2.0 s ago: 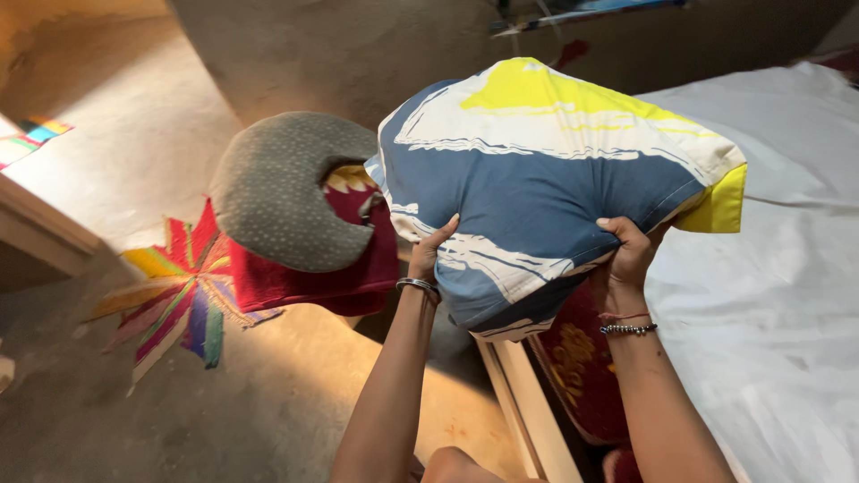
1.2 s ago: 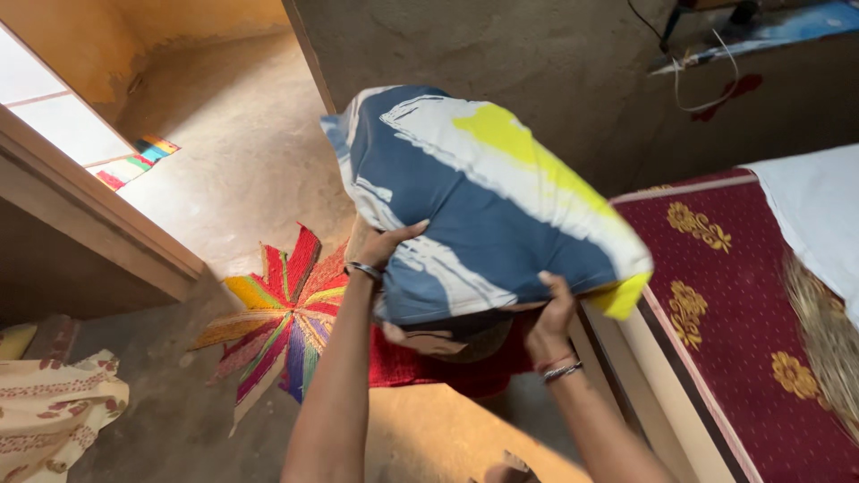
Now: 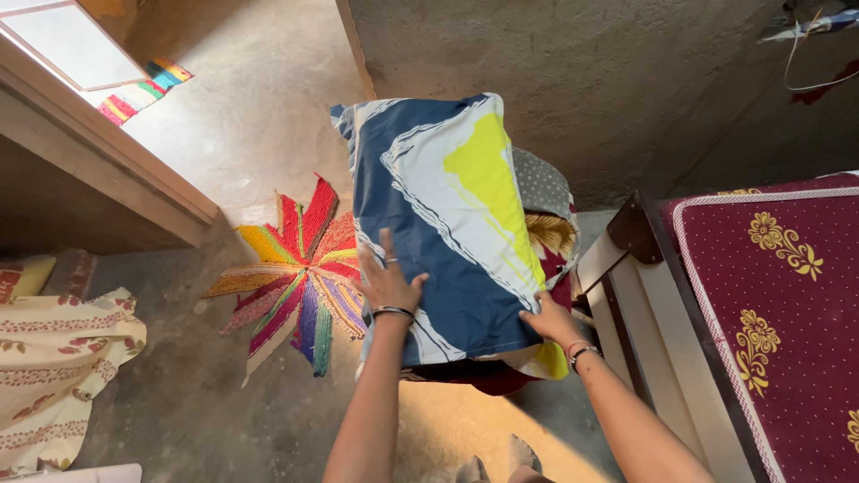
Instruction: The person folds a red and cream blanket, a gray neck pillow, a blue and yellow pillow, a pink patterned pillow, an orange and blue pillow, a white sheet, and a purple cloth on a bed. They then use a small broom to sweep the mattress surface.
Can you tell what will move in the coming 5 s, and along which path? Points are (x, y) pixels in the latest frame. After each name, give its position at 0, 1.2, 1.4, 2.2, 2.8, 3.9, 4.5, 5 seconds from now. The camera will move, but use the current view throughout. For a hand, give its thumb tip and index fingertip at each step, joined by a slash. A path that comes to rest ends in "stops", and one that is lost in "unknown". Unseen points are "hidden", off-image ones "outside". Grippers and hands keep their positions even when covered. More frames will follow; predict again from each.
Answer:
left hand: (429, 281)/(383, 234) (591, 343)/(576, 286) (642, 365)/(625, 306) outside outside outside outside outside
right hand: (521, 314)/(538, 295) (618, 373)/(623, 366) (659, 394)/(659, 384) outside outside outside outside outside

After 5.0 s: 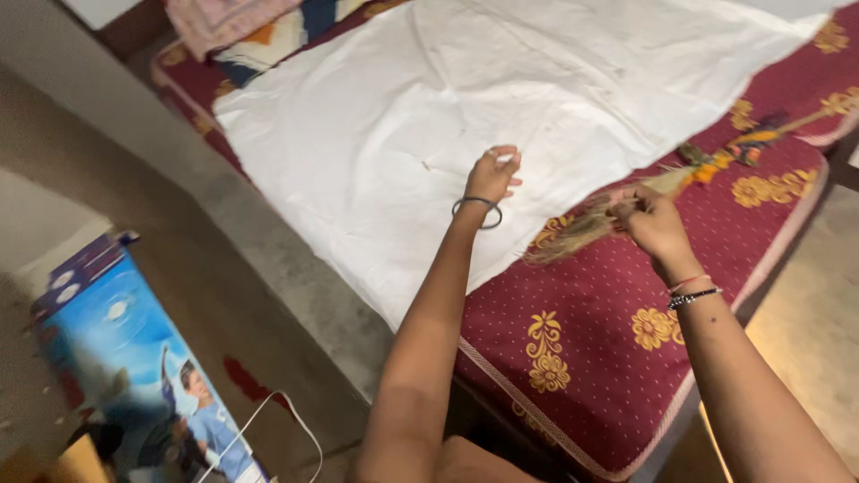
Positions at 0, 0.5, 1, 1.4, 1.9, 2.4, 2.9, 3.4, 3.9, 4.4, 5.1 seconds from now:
pink patterned pillow: (221, 19) (221, 19) (221, 19) (221, 19) (221, 19) (221, 19) outside outside outside outside (621, 35)
left hand: (522, 157)/(516, 151) (545, 87)/(542, 82) (491, 35)/(491, 36) (434, 5)/(433, 7) outside outside (340, 12)/(320, 34) outside outside outside (539, 21)/(530, 18)
right hand: (618, 206)/(612, 200) (592, 150)/(591, 149) (490, 57)/(487, 57) (461, 12)/(460, 16) outside outside outside outside/(435, 3) outside outside (577, 78)/(596, 66)

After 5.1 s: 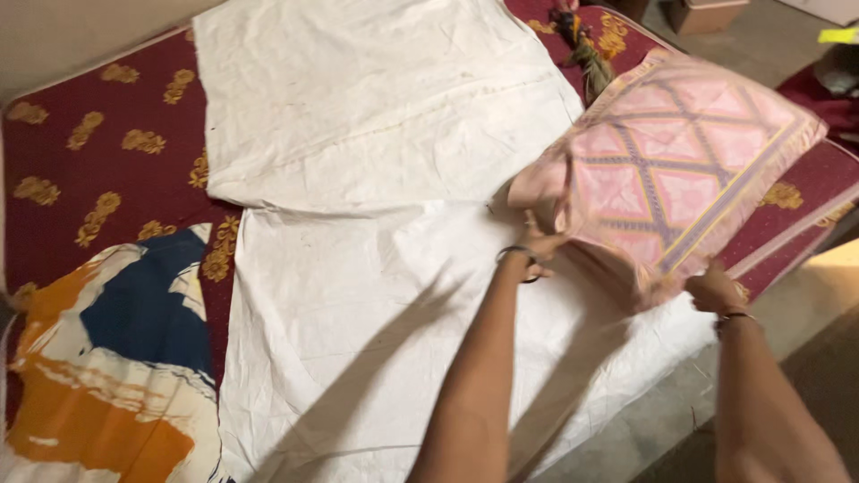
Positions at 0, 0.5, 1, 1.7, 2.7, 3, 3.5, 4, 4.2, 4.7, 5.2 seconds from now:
pink patterned pillow: (671, 172) outside stops
orange, blue and cream pillow: (118, 362) (118, 362) (118, 362) (301, 243) (257, 206) (345, 265) outside outside outside outside outside
left hand: (571, 233)/(523, 213) (497, 227)/(471, 222) (352, 290)/(339, 290) (319, 316)/(307, 330) (298, 207)/(307, 212) (339, 219)/(346, 232) (652, 144)/(645, 156) outside (762, 252)/(741, 217) (656, 241)/(627, 212) (487, 238)/(457, 219)
right hand: (672, 270)/(684, 238) (535, 233)/(535, 228) (425, 237)/(421, 229) (399, 265)/(401, 253) (423, 191)/(416, 195) (473, 156)/(469, 151) (779, 110)/(773, 101) outside (852, 360)/outside (704, 243)/(719, 223) (525, 219)/(521, 197)

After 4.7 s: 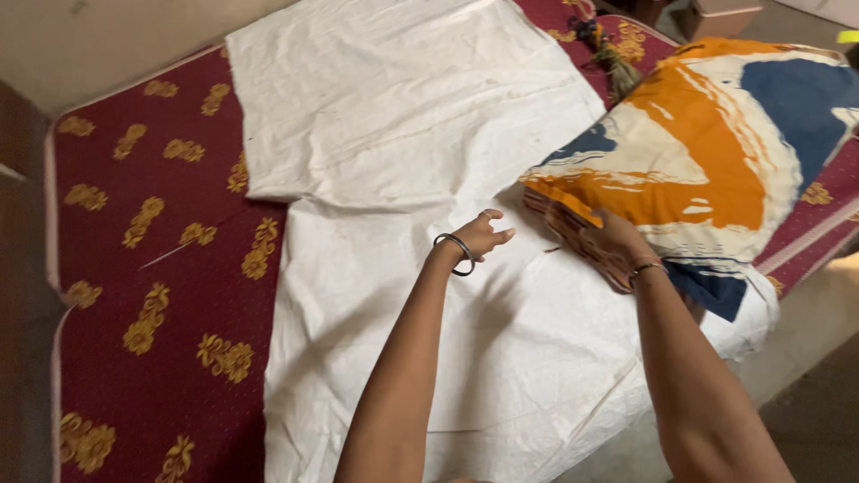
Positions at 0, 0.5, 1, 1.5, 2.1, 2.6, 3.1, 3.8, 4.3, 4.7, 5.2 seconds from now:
coral red embroidered cloth: outside outside outside (37, 471) (80, 423) (177, 356) (303, 254) (454, 237) (549, 241) (628, 200) (622, 208)
left hand: (516, 233)/(500, 215) (369, 254)/(352, 245) (223, 310)/(197, 309) (102, 435)/outside (167, 307)/(156, 310) (243, 209)/(217, 200) (284, 273)/(227, 246) (430, 203)/(425, 180) (538, 193)/(532, 171) (595, 127)/(599, 99) (609, 134)/(611, 127)
right hand: (581, 231)/(593, 212) (414, 235)/(411, 218) (267, 276)/(256, 259) (207, 313)/(193, 307) (235, 292)/(216, 271) (253, 216)/(252, 211) (245, 167)/(238, 148) (539, 134)/(534, 131) (694, 201)/(672, 189) (780, 150)/(754, 131) (779, 150)/(767, 134)

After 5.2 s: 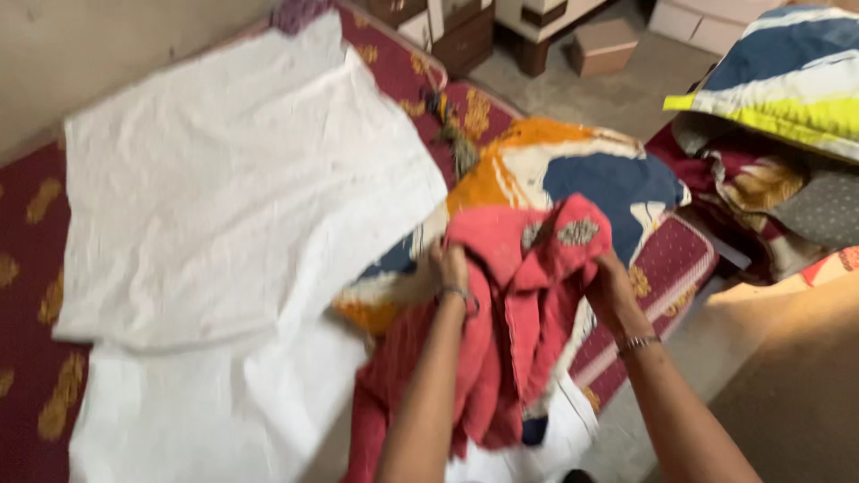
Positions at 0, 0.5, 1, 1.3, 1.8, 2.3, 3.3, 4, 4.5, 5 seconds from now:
coral red embroidered cloth: (483, 315) (487, 299) (583, 256) (613, 280) (577, 312) (563, 430) outside outside outside outside
left hand: (455, 244)/(456, 236) (418, 255)/(428, 246) (516, 215)/(512, 192) (540, 244)/(533, 227) (498, 330)/(482, 300) (540, 467)/(502, 431) outside outside outside outside
right hand: (591, 248)/(581, 229) (570, 226)/(571, 201) (653, 180)/(635, 163) (684, 188)/(661, 172) (624, 207)/(600, 196) (531, 277)/(510, 279) (522, 428)/(517, 456) (577, 383)/(543, 405) outside/(843, 404) outside

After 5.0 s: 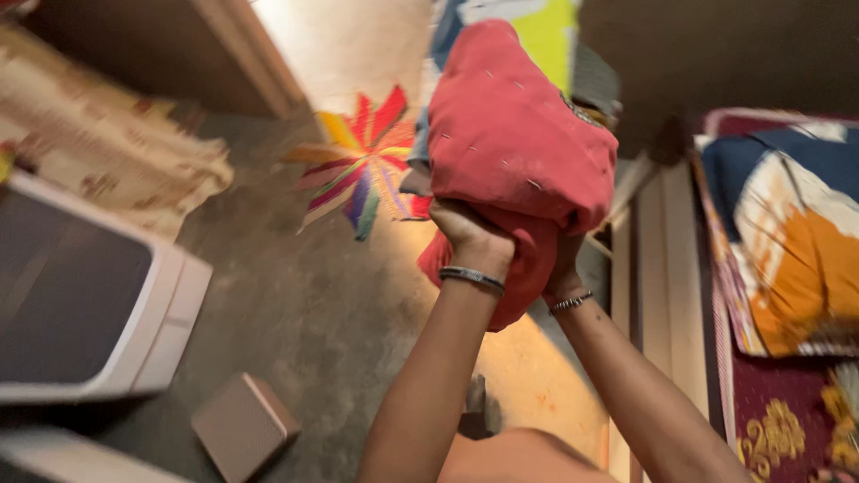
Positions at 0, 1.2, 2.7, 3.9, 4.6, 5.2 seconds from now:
orange, blue and cream pillow: (792, 235) (792, 235) (792, 235) (792, 235) (857, 206) (815, 221)
coral red embroidered cloth: (517, 161) (248, 391) outside hidden hidden hidden
left hand: (444, 175)/(460, 136) outside/(259, 444) (259, 294)/(276, 283) (708, 162)/(710, 176) (716, 144)/(702, 164) (797, 175)/(772, 171)
right hand: (547, 204)/(557, 182) (290, 330)/(261, 352) (347, 278)/(344, 282) (822, 264)/(809, 262) (839, 205)/(822, 204) outside

